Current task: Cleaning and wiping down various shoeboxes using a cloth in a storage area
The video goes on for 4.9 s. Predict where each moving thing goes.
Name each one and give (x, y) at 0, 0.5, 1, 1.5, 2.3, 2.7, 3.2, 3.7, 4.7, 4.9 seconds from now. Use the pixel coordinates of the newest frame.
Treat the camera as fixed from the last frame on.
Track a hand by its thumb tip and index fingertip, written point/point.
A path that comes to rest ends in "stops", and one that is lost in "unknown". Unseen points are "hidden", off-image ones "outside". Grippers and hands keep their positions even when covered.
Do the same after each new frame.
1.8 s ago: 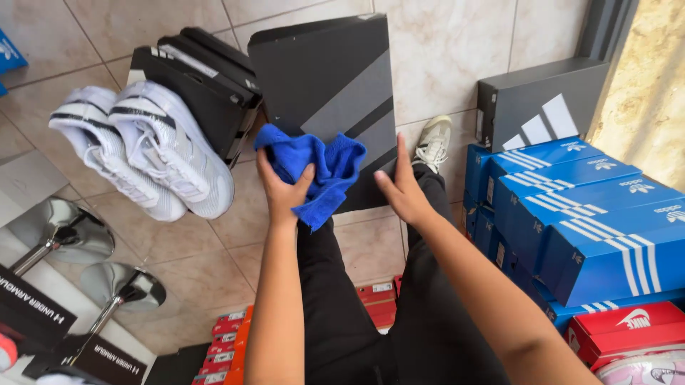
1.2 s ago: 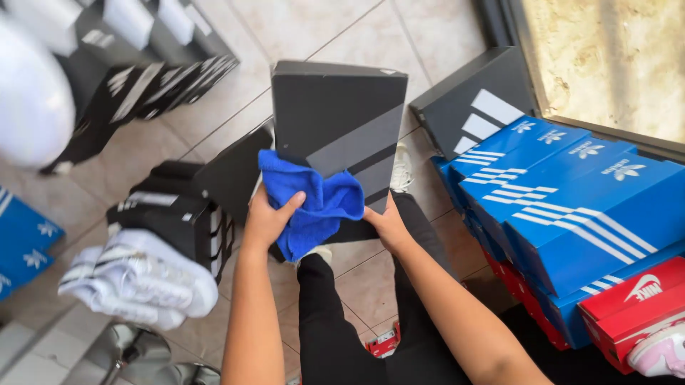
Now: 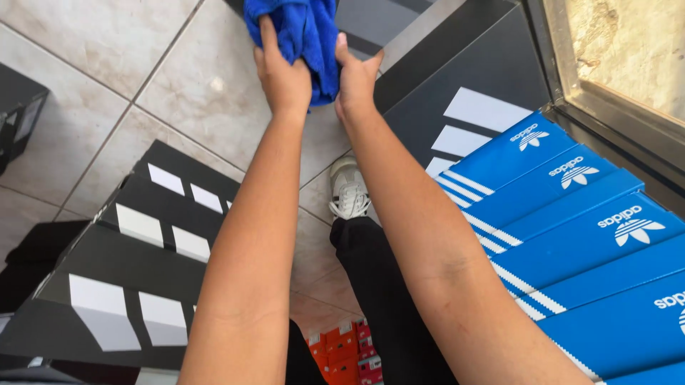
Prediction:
blue cleaning cloth: (300, 37) (253, 245) (138, 338) (40, 291) (251, 280) (159, 329) (60, 331) (142, 346) (225, 287) (264, 317)
dark shoebox with grey stripes: (359, 21) (321, 20) stops
black shoebox with white stripes: (118, 299) (118, 299) (125, 287) (149, 301) (179, 261) (152, 279) (149, 281) (156, 273) stops
left hand: (295, 60)/(261, 14) (241, 281)/(249, 232) (134, 342)/(98, 348) (132, 343)/(94, 354) (154, 325)/(113, 334) (119, 359)/(103, 339) (42, 351)/(73, 317) (136, 360)/(140, 345) (121, 335)/(78, 348) (115, 343)/(72, 353)
right hand: (342, 40)/(360, 36) (251, 287)/(260, 224) (175, 355)/(131, 371) (8, 303)/(21, 271) (249, 299)/(263, 268) (167, 352)/(139, 334) (179, 321)/(156, 306) (176, 320)/(159, 302) (215, 291)/(223, 266) (254, 302)/(251, 288)

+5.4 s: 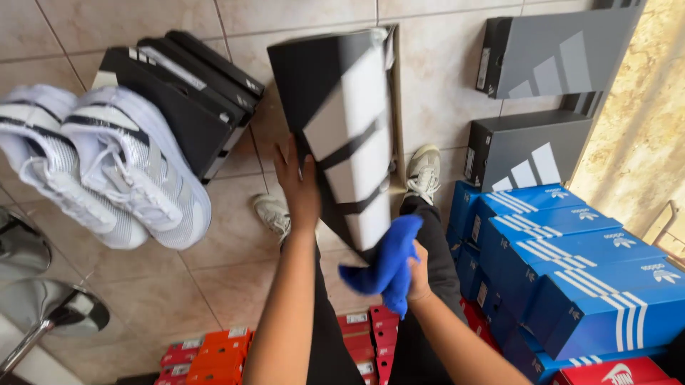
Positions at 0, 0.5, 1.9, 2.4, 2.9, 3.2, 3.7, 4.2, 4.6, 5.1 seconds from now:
blue cleaning cloth: (387, 265) (241, 143) (421, 191) (466, 214) (475, 206) (477, 189) (475, 167) (359, 123) (360, 64) (379, 58)
black shoebox with white stripes: (342, 139) (276, 135) (382, 98) (549, 161) (560, 176) (557, 177) (564, 164) stops
black shoebox with white stripes: hidden hidden hidden (358, 101) (358, 101) (358, 101) (358, 101) (347, 118) (351, 117) (353, 109)
left hand: (312, 158)/(293, 136) (215, 220)/(204, 189) (339, 118)/(317, 101) (535, 134)/(541, 112) (555, 147)/(556, 126) (556, 151)/(561, 129) (390, 137)/(387, 115) (316, 144)/(298, 135) (328, 134)/(299, 128) (329, 134)/(301, 129)
right hand: (406, 264)/(394, 254) (238, 156)/(232, 119) (406, 178)/(403, 156) (481, 202)/(473, 203) (510, 203)/(493, 199) (503, 202)/(485, 195) (485, 151)/(489, 145) (323, 144)/(325, 122) (319, 52)/(339, 64) (349, 61)/(352, 37)

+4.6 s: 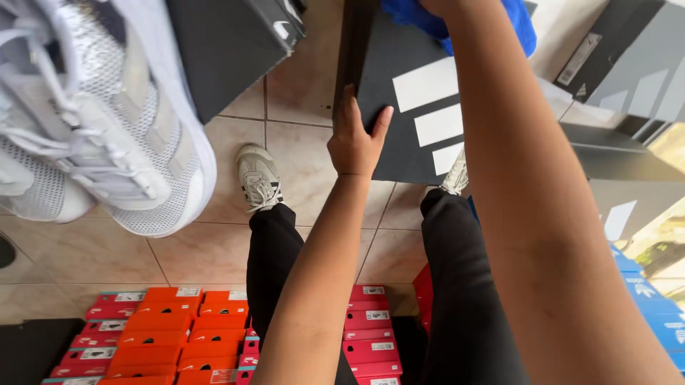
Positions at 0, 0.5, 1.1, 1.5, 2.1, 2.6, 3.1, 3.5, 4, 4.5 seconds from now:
blue cleaning cloth: (471, 19) (515, 21) (441, 45) (506, 45) (385, 203) (335, 88) (335, 117) (409, 180) (333, 148) (387, 184)
black shoebox with white stripes: (417, 91) (428, 81) (423, 84) (414, 86) (421, 83) (430, 80) (431, 80) (432, 76) (419, 86) (478, 111)
left hand: (387, 109)/(350, 90) (389, 109)/(352, 91) (355, 106)/(350, 84) (363, 106)/(349, 91) (367, 118)/(345, 89) (336, 77)/(326, 55) (354, 129)/(353, 107) (348, 151)/(356, 144) (357, 123)/(325, 96) (449, 168)/(419, 116)
right hand: outside/(435, 9) (463, 9)/outside (374, 71)/(388, 30) (518, 24)/(514, 5) (427, 193)/(414, 186) (402, 139)/(483, 73) (402, 134)/(484, 75) (400, 121)/(489, 77) (461, 114)/(457, 95) (498, 161)/(491, 142)

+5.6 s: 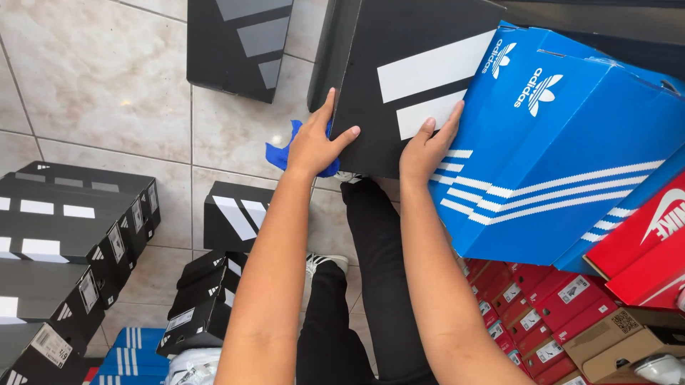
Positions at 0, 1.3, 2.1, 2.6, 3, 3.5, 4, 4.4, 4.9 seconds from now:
blue cleaning cloth: (291, 153) (253, 213) (186, 199) (208, 176) (208, 233) (247, 225) (280, 189) (227, 207) (229, 213)
black shoebox with white stripes: (412, 86) (319, 166) stops
black shoebox with white stripes: (236, 217) (264, 205) (232, 205) (242, 196) (247, 212) (239, 216) (240, 206) (231, 242) (240, 207)
left hand: (359, 129)/(333, 91) (268, 234)/(258, 238) (220, 241)/(213, 239) (224, 236)/(216, 235) (235, 228)/(232, 222) (228, 237)/(218, 230) (229, 234)/(219, 229) (222, 254)/(205, 258) (203, 221)/(188, 220)
right hand: (433, 120)/(464, 101) (248, 219)/(226, 212) (181, 223)/(160, 219) (175, 189)/(181, 172) (224, 250)/(208, 253) (260, 237)/(243, 240) (254, 188)/(263, 168) (217, 208)/(217, 201) (248, 223)/(224, 221)

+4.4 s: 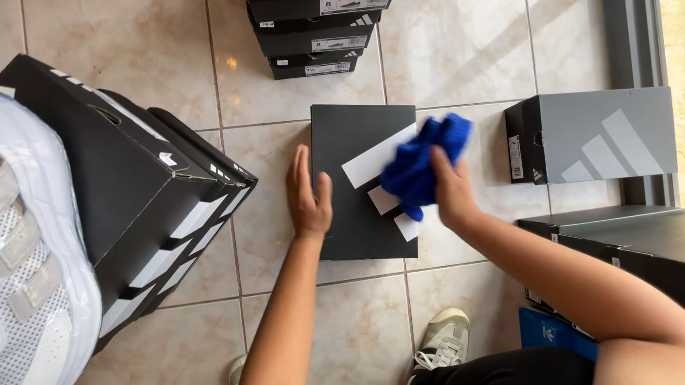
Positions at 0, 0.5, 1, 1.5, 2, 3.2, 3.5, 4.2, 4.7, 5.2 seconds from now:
blue cleaning cloth: (426, 163) (320, 173) (321, 259) (338, 245) (397, 268) (364, 143) (322, 121) (301, 139) (320, 185) (289, 173)
black shoebox with white stripes: (364, 182) (364, 184) (367, 182) (378, 173) (373, 168) (390, 195) (374, 168) (324, 154) (322, 152) (334, 154)
left hand: (324, 175)/(308, 148) (298, 140)/(292, 120) (298, 234)/(301, 225) (296, 253)/(312, 233) (403, 237)/(401, 227) (372, 207)/(382, 173) (314, 208)/(274, 135) (250, 211)/(250, 146) (256, 211)/(254, 149) (263, 216)/(256, 154)
right hand: (432, 149)/(426, 148) (364, 202)/(354, 166) (364, 201)/(357, 164) (373, 192)/(374, 157) (391, 166)/(420, 128) (379, 205)/(390, 131) (353, 132)/(336, 115) (291, 197)/(290, 164) (324, 166)/(317, 138) (289, 147)/(292, 119)

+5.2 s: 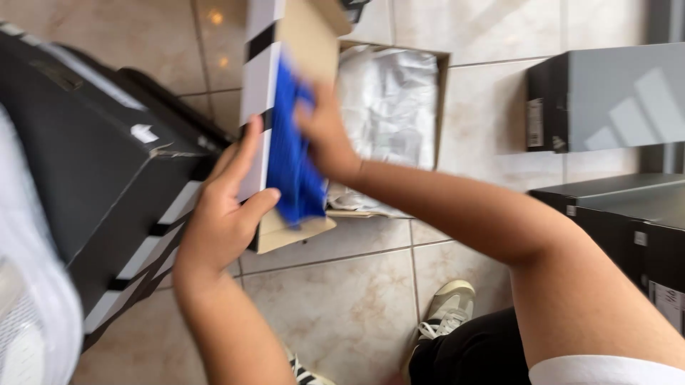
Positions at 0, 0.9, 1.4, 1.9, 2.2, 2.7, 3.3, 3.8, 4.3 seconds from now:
blue cleaning cloth: (294, 144) (485, 200) (519, 212) outside outside outside outside (549, 145) (323, 91)
black shoebox with white stripes: (348, 123) (385, 133) (470, 103) outside outside outside (643, 254) (643, 254) hidden
left hand: (270, 197)/(260, 125) (364, 147)/(330, 130) (418, 125)/(409, 92) outside outside outside outside (515, 140)/(552, 86) (43, 185)/(8, 33)
right hand: (294, 115)/(295, 80) (450, 184)/(438, 159) (490, 177)/(480, 169) outside outside outside outside (530, 159)/(530, 99) (320, 120)/(287, 24)

